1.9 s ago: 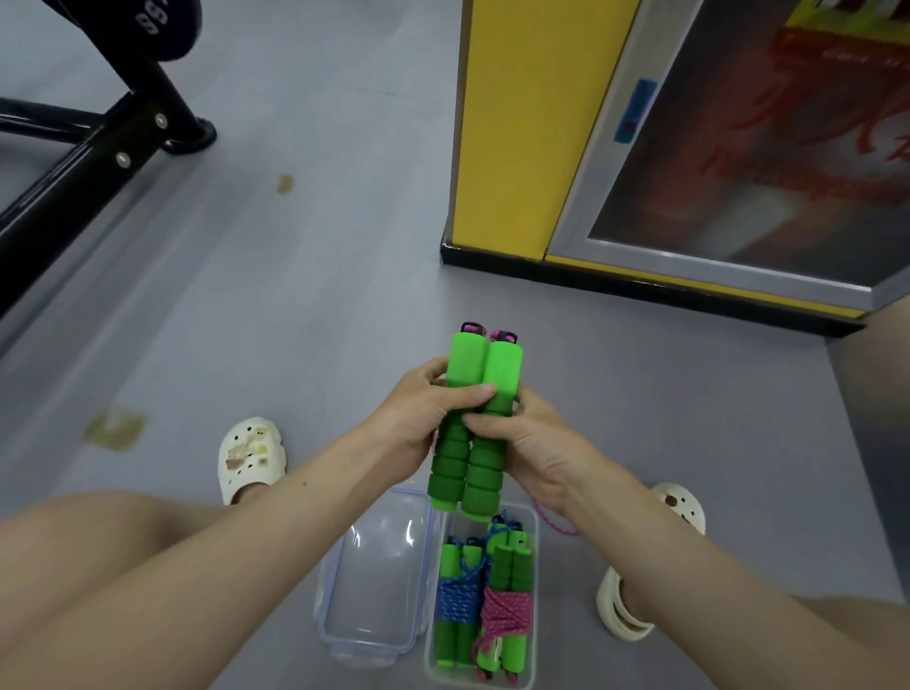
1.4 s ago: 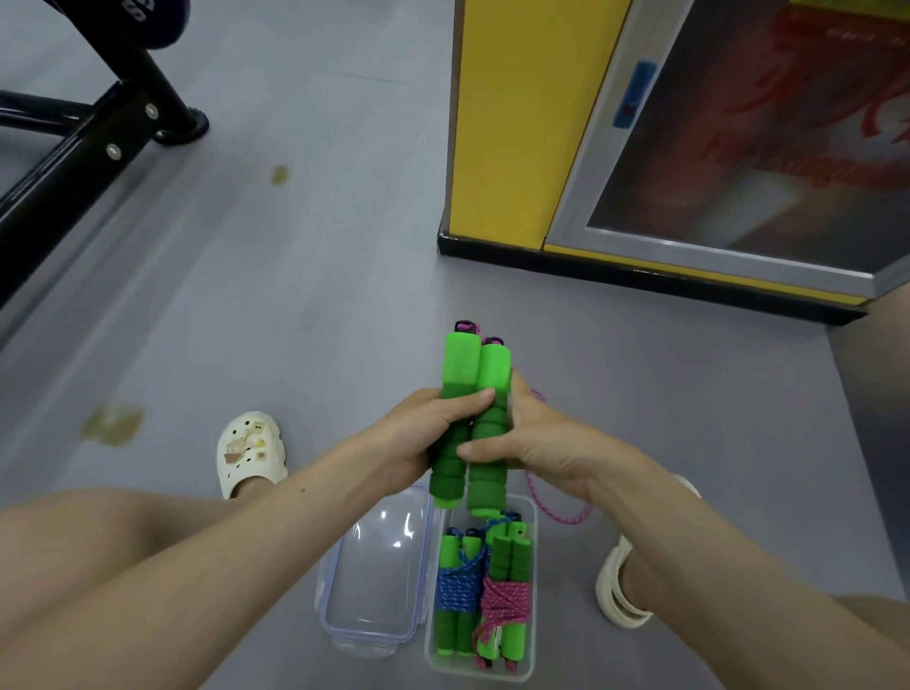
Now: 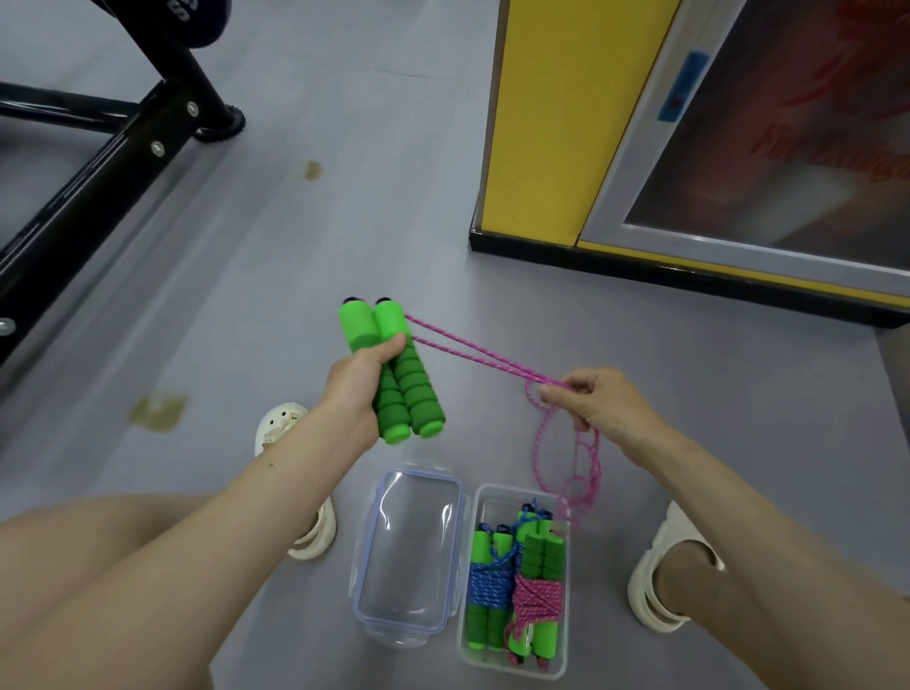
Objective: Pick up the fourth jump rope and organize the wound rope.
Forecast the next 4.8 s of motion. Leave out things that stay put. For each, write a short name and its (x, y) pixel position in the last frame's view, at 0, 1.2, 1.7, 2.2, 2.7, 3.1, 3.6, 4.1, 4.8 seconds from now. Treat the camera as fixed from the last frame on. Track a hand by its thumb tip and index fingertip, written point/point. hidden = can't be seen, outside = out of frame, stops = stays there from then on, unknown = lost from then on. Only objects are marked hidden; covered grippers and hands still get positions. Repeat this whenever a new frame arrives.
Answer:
pink jump rope with green handles: (391, 368) (366, 331) (480, 409) (524, 391) (421, 354) (394, 348) (467, 372) (538, 418) (529, 409)
left hand: (408, 341)/(412, 349) (378, 305)/(378, 311) (507, 395)/(506, 402) (544, 366)/(558, 383) (431, 326)/(438, 331) (401, 317)/(405, 322) (488, 350)/(494, 359) (569, 405)/(576, 413) (559, 407)/(570, 411)
right hand: (538, 387)/(547, 405) (617, 429)/(622, 440) (627, 394)/(615, 420) (553, 430)/(555, 446) (631, 430)/(643, 443) (689, 412)/(693, 429) (685, 430)/(663, 385) (574, 348)/(536, 382) (572, 342)/(560, 329)

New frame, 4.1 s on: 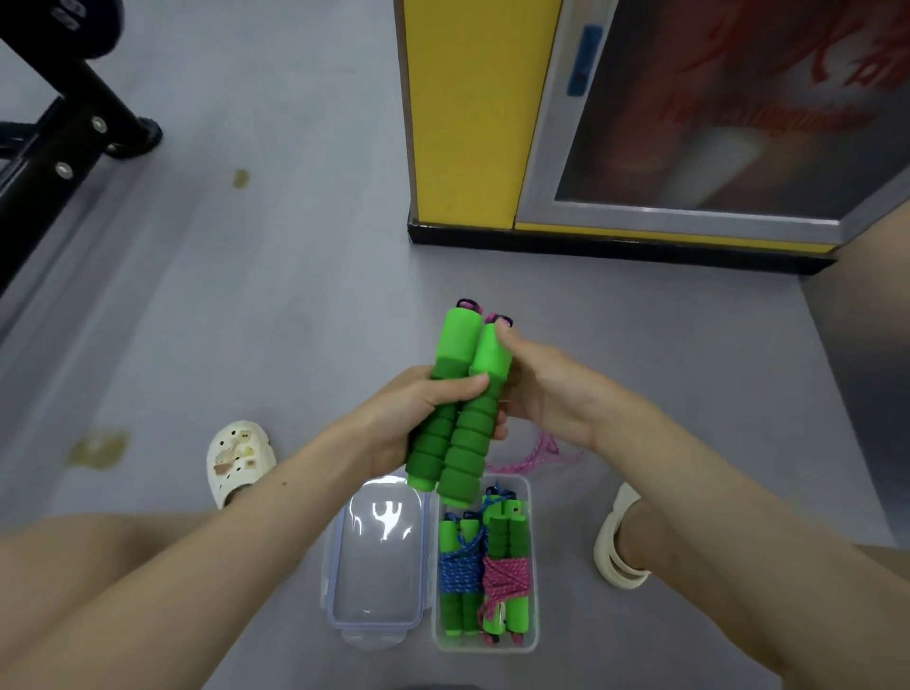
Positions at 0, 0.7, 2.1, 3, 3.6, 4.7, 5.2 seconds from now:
pink jump rope with green handles: (464, 401) (453, 394) (435, 386) (424, 383) (432, 379) (456, 402) (462, 404)
left hand: (488, 385)/(500, 392) (473, 388)/(489, 391) (453, 365)/(475, 374) (451, 377)/(451, 374) (458, 384)/(440, 385) (483, 408)/(451, 355) (493, 421)/(459, 366)
right hand: (488, 328)/(463, 367) (491, 323)/(480, 312) (487, 352)/(499, 343) (467, 371)/(458, 385) (461, 387)/(462, 416) (455, 355)/(457, 391) (460, 335)/(454, 377)

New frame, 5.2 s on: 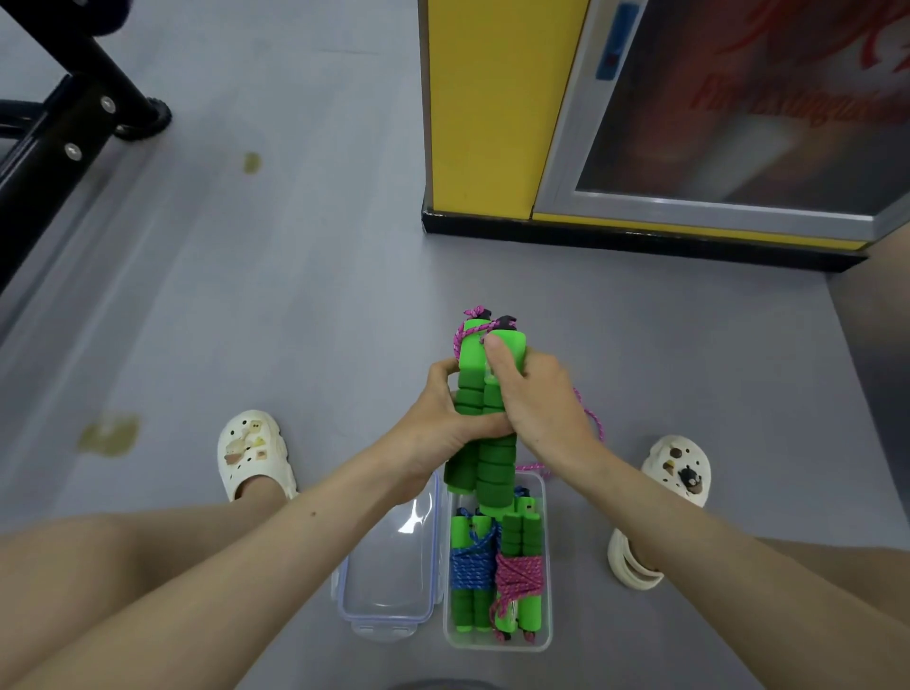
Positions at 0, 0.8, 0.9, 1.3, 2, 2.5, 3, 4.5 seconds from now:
pink jump rope with green handles: (486, 404) (484, 381) (488, 378) (496, 381) (473, 359) (492, 353) (488, 374) (503, 353)
left hand: (519, 422)/(481, 363) (516, 407)/(475, 330) (514, 406)/(480, 327) (512, 394)/(481, 327) (474, 399)/(456, 316) (446, 414)/(487, 330) (515, 384)/(503, 378) (497, 410)/(488, 327)
right hand: (486, 332)/(478, 375) (498, 322)/(488, 374) (489, 329)/(484, 342) (517, 316)/(490, 340) (506, 378)/(506, 398) (506, 320)/(500, 378) (525, 316)/(521, 369) (492, 329)/(509, 383)

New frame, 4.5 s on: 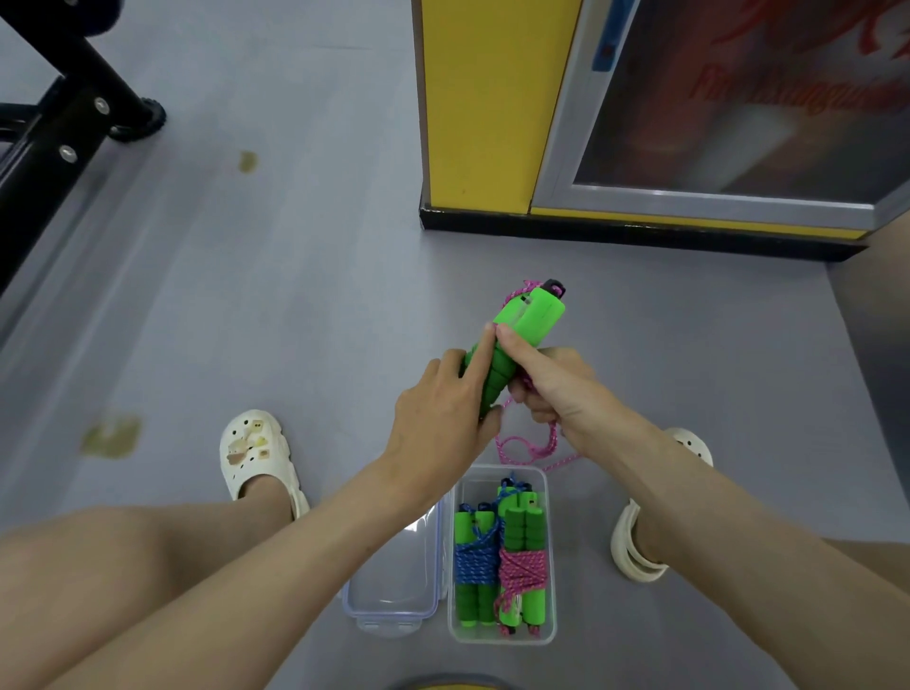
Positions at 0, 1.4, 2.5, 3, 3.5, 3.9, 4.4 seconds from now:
pink jump rope with green handles: (503, 349) (473, 342) (478, 338) (498, 354) (465, 340) stops
left hand: (498, 406)/(488, 323) (463, 372)/(448, 335) (426, 398)/(439, 326) (497, 362)/(489, 337) (473, 372)/(458, 359) (470, 371)/(447, 359) (446, 375)/(434, 344)
right hand: (492, 325)/(509, 379) (491, 372)/(483, 395) (492, 360)/(472, 374) (519, 325)/(523, 371) (501, 372)/(490, 385) (496, 374)/(478, 392) (484, 386)/(464, 398)

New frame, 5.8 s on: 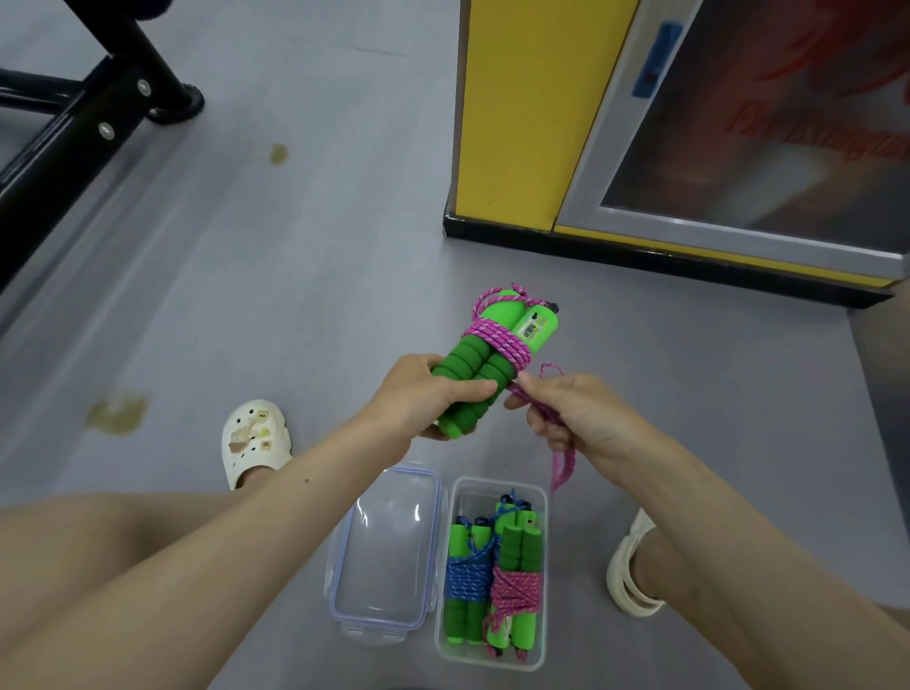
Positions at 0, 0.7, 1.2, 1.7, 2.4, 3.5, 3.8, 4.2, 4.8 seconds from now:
pink jump rope with green handles: (492, 359) (507, 355) (510, 357) (527, 373) (505, 361) (516, 355) (534, 360) (505, 366) (497, 360)
left hand: (497, 391)/(478, 382) (482, 380)/(461, 369) (440, 421)/(461, 385) (528, 390)/(488, 376) (506, 398)/(492, 369) (442, 414)/(473, 342) (538, 423)/(520, 346) (526, 403)/(525, 387) (516, 399)/(512, 379)
right hand: (513, 374)/(504, 407) (518, 388)/(498, 410) (498, 373)/(493, 402) (531, 354)/(541, 404) (516, 368)/(507, 404) (488, 386)/(480, 406) (522, 352)/(527, 398) (515, 361)/(501, 413) (505, 415)/(505, 374)

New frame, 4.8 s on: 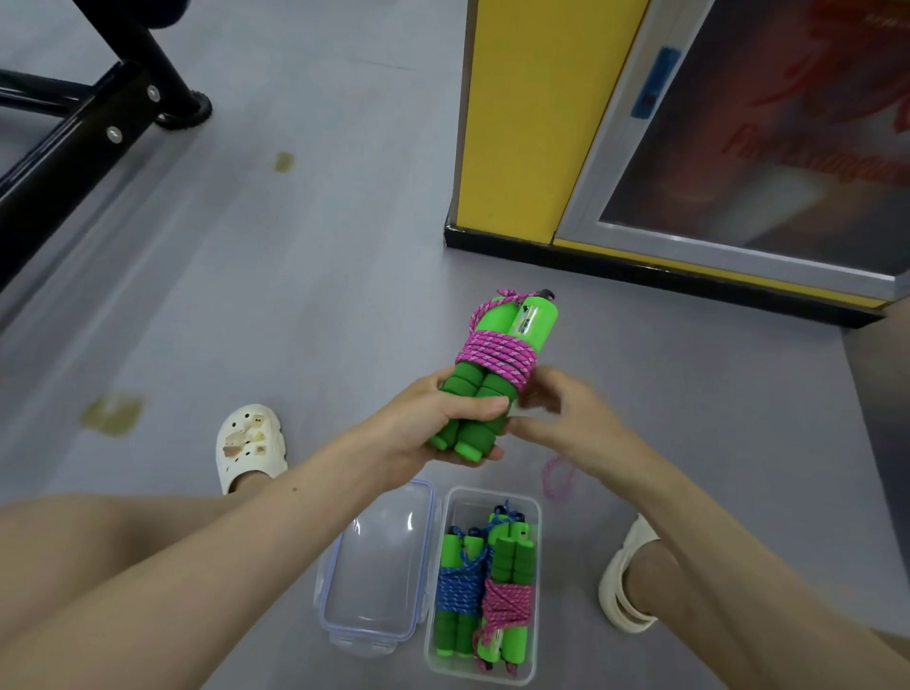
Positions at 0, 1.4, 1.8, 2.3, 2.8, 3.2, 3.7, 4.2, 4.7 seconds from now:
pink jump rope with green handles: (493, 371) (500, 369) (520, 376) (532, 365) (509, 373) (494, 364) (511, 387) (500, 355) (504, 354)
left hand: (511, 410)/(507, 390) (496, 414)/(471, 361) (484, 429)/(500, 350) (530, 393)/(503, 337) (521, 406)/(507, 379) (510, 391)/(491, 371) (495, 426)/(487, 369) (462, 392)/(475, 329) (466, 387)/(472, 345)
right hand: (500, 426)/(501, 385) (505, 406)/(499, 436) (503, 423)/(492, 437) (517, 364)/(514, 400) (508, 364)/(520, 423) (511, 398)/(501, 418) (507, 424)/(499, 454) (492, 415)/(484, 429) (507, 393)/(492, 418)

